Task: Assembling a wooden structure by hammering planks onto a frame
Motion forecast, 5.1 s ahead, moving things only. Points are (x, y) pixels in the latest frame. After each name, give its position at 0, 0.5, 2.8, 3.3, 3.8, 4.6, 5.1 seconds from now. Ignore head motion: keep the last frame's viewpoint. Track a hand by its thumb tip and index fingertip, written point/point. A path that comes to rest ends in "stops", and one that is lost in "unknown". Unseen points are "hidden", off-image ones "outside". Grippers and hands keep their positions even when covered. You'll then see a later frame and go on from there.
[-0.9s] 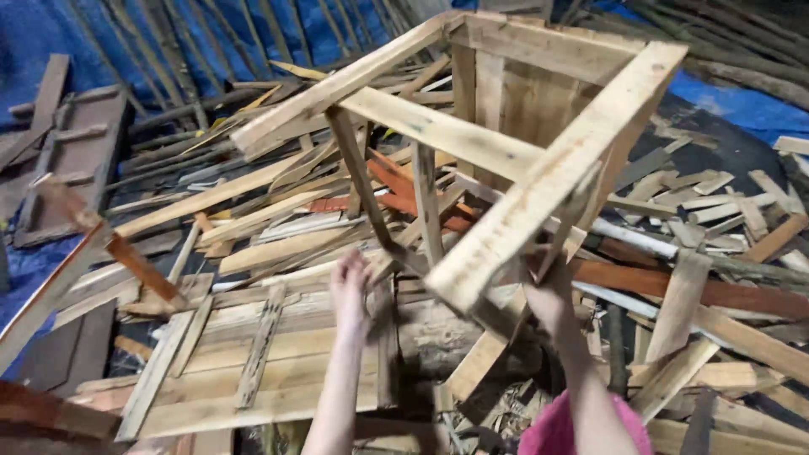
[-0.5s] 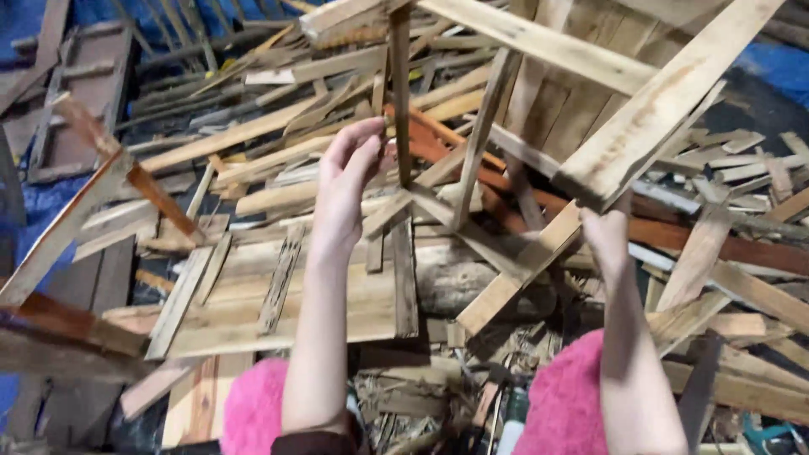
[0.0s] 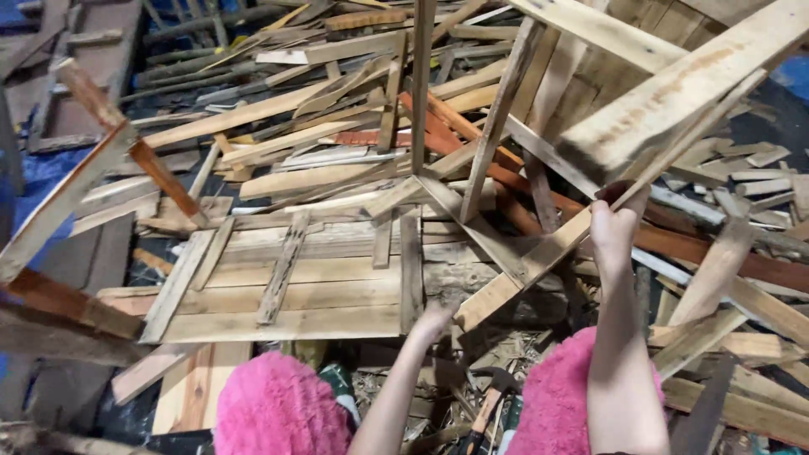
wooden chair-like frame: (556, 120) (547, 123) (595, 153) (543, 156) (544, 157) (494, 153) (527, 164)
left hand: (464, 303)/(452, 312) (496, 321)/(499, 322) (540, 62)/(526, 32) (495, 77)/(485, 66) (482, 103)/(469, 76) (484, 116)/(463, 84) (364, 260)/(371, 287)
right hand: (596, 200)/(611, 182) (634, 172)/(646, 171) (780, 202)/(765, 183) (695, 179)/(690, 178) (686, 202)/(693, 202) (620, 170)/(602, 167) (590, 190)/(596, 220)

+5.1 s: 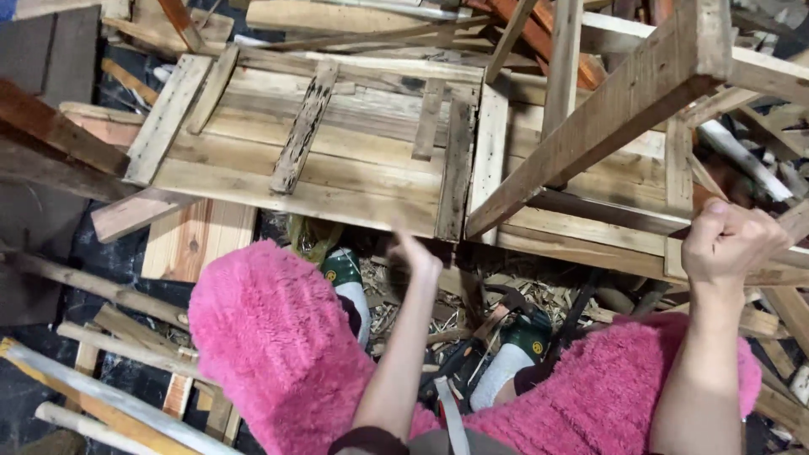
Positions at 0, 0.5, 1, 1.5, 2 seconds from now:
wooden chair-like frame: (638, 139) (641, 120) (643, 142) (634, 140) (641, 146)
left hand: (395, 210)/(392, 237) (414, 218)/(416, 210) (420, 217)/(422, 212) (426, 220)/(429, 218) (369, 212)/(382, 214)
right hand: (718, 200)/(703, 237) (722, 197)/(680, 223) (724, 223)/(700, 240) (716, 213)/(690, 230) (704, 220)/(683, 233)

